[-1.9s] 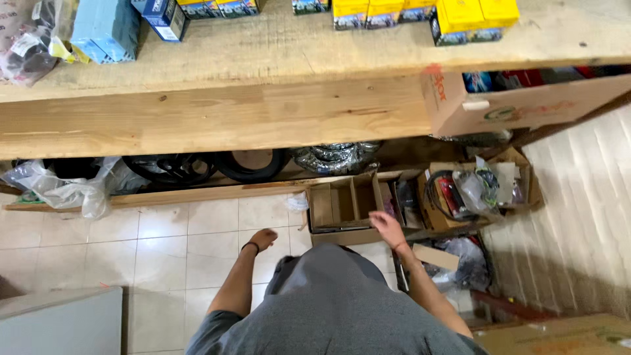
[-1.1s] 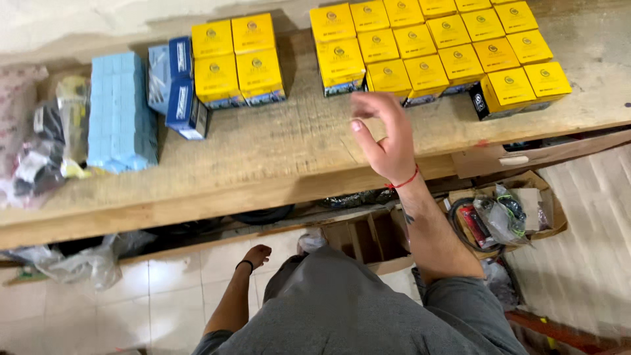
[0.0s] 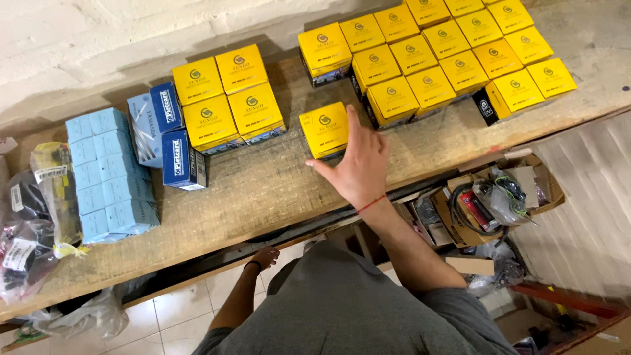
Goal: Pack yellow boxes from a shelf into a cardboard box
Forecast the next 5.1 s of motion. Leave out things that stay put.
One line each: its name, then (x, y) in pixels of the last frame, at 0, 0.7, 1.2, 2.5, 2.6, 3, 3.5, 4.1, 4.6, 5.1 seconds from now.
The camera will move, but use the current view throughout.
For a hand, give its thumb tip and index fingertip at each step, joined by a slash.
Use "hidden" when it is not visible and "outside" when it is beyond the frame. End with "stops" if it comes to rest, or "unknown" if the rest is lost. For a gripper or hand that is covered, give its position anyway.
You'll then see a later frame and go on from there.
small yellow product box: (326, 131) (402, 159) (475, 214) outside outside outside outside outside outside outside
left hand: (284, 251)/(283, 250) (325, 254)/(325, 253) (478, 272)/(461, 224) outside outside outside outside outside outside outside
right hand: (309, 160)/(349, 109) (394, 203)/(450, 165) (463, 252)/(531, 231) outside outside outside outside outside outside outside

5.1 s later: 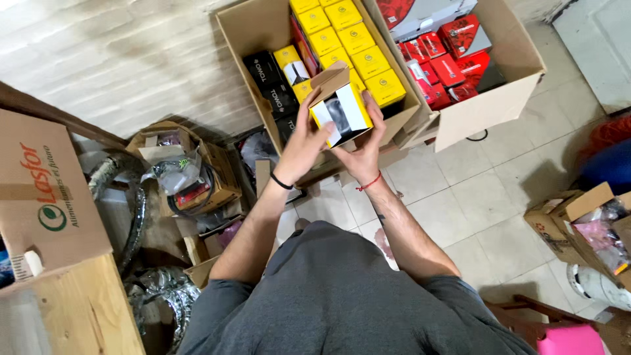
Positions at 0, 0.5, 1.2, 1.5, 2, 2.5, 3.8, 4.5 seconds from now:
small yellow product box: (340, 113) (313, 107) (323, 99) (332, 92) (336, 93) (347, 83) (342, 84) (338, 88)
metal piston in clear plastic wrap: (338, 114) (313, 110) (322, 102) (330, 97) (331, 103) (329, 91) (333, 89) (337, 91)
left hand: (332, 118)/(320, 88) (312, 119)/(295, 76) (298, 101)/(299, 70) (305, 93)/(294, 63) (316, 109)/(340, 91) (320, 111)/(335, 75) (332, 107)/(330, 71) (298, 72)/(297, 61)
right hand: (323, 143)/(370, 105) (314, 131)/(334, 83) (347, 107)/(341, 72) (347, 98)/(351, 68) (340, 106)/(346, 71) (350, 94)/(355, 64) (349, 96)/(354, 66) (357, 91)/(360, 65)

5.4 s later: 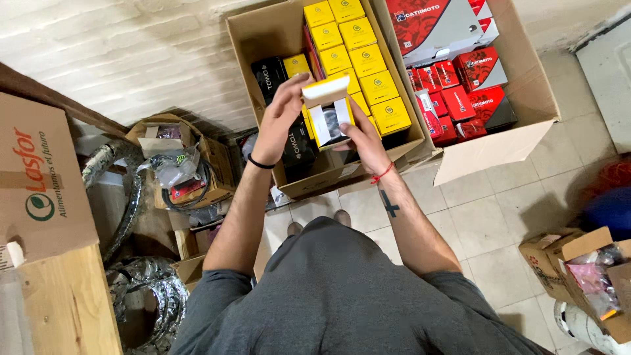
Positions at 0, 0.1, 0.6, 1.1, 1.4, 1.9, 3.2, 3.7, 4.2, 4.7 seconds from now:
small yellow product box: (330, 118) (333, 121) (331, 116) (328, 116) (321, 117) (314, 115) (329, 157) (326, 149) stops
left hand: (305, 98)/(309, 81) (312, 110)/(320, 98) (321, 134)/(331, 122) (323, 141)/(332, 132) (321, 145)/(317, 134) (318, 139)/(311, 100) (321, 147)/(320, 136) (298, 114)/(293, 107) (243, 269)/(236, 271) (296, 351)/(296, 349)
right hand: (341, 126)/(348, 99) (343, 121)/(347, 98) (360, 111)/(348, 92) (347, 120)/(347, 94) (333, 128)/(340, 93) (373, 123)/(374, 99) (418, 112)/(408, 105) (410, 115)/(399, 113) (325, 200)/(318, 200) (337, 233)/(337, 230)

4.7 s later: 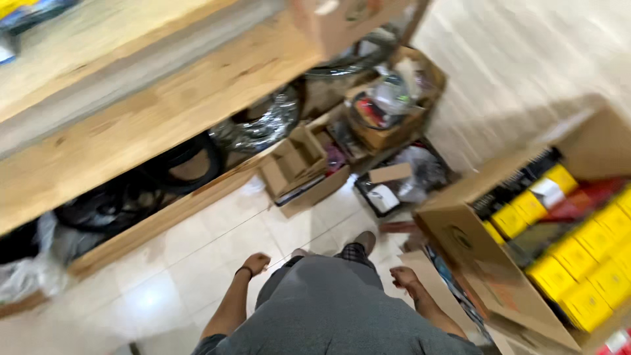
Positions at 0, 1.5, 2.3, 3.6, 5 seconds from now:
small yellow product box: hidden outside outside (342, 50) (584, 223)
left hand: (277, 256)/(275, 255) (201, 179)/(206, 183) (207, 172)/(211, 177) (316, 30)/(347, 15) (552, 242)/(588, 192)
right hand: (388, 268)/(387, 266) outside (165, 10)/outside (336, 95)/(369, 66) (518, 233)/outside

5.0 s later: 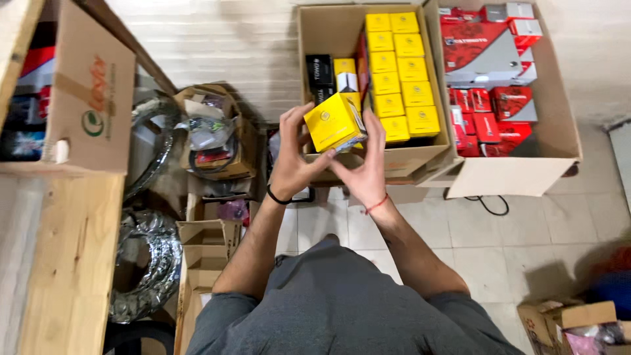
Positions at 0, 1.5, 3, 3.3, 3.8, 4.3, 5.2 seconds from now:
small yellow product box: (334, 123) (354, 131) (353, 126) (356, 123) (360, 127) (364, 128) (359, 127)
flat square piston ring packet: hidden (355, 134) (351, 124) (351, 123) (340, 123) (329, 114) (359, 129)
left hand: (336, 151)/(312, 110) (315, 82)/(327, 79) (332, 111)/(336, 88) (353, 138)/(352, 120) (345, 137)/(348, 109) (311, 115)/(335, 107) (333, 117)/(337, 109)
right hand: (326, 161)/(369, 110) (349, 154)/(376, 118) (368, 137)/(375, 111) (359, 139)/(379, 110) (368, 137)/(381, 114) (373, 138)/(385, 115) (374, 135)/(381, 111)

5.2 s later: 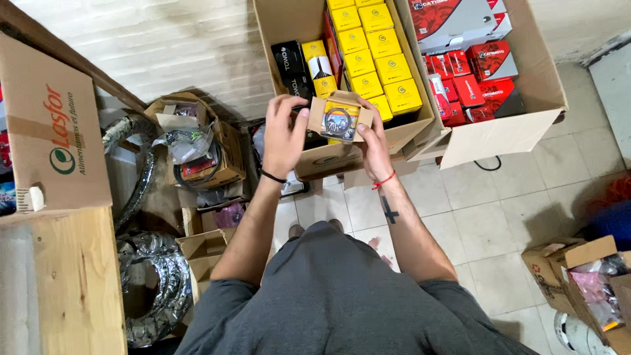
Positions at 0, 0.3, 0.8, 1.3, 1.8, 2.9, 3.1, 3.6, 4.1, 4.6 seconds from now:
small yellow product box: (339, 118) (331, 121) (336, 120) (341, 114) (347, 114) (346, 99) (339, 81) (318, 43) (319, 54) (320, 57)
left hand: (310, 113)/(312, 104) (335, 129)/(317, 106) (326, 113)/(318, 86) (336, 131)/(341, 119) (352, 129)/(357, 117) (345, 123)/(335, 78) (339, 103)/(330, 64) (315, 52)/(315, 32) (316, 67)/(318, 51) (319, 82)/(321, 66)
right hand: (356, 124)/(359, 97) (360, 123)/(349, 98) (343, 126)/(350, 101) (369, 106)/(348, 99) (366, 113)/(355, 97) (356, 104)/(364, 76) (358, 92)/(371, 62) (419, 91)/(423, 82) (423, 96)/(416, 92) (422, 100)/(413, 98)

